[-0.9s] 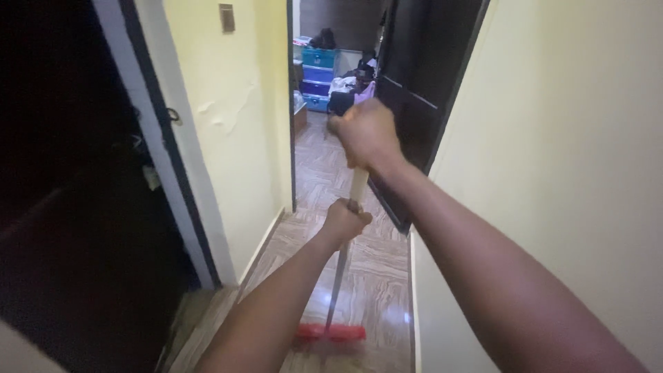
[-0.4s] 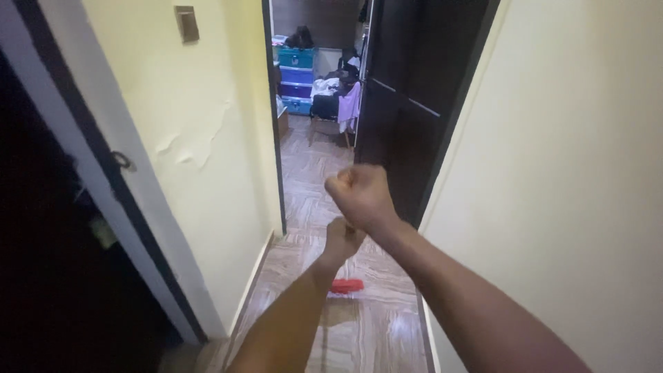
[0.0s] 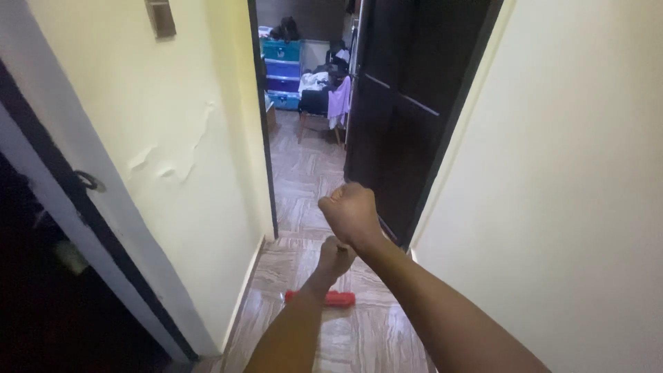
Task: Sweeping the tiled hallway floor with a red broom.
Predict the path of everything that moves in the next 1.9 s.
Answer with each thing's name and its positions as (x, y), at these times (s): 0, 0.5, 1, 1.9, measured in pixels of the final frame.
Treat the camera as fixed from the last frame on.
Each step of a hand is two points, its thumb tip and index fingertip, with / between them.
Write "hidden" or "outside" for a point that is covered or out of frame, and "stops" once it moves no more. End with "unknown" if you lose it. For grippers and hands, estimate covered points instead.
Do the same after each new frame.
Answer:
red broom with long handle: (334, 271) (328, 344) outside outside
left hand: (355, 247)/(353, 249) (348, 286)/(343, 288) outside outside
right hand: (325, 204)/(334, 214) (297, 233)/(312, 235) outside outside

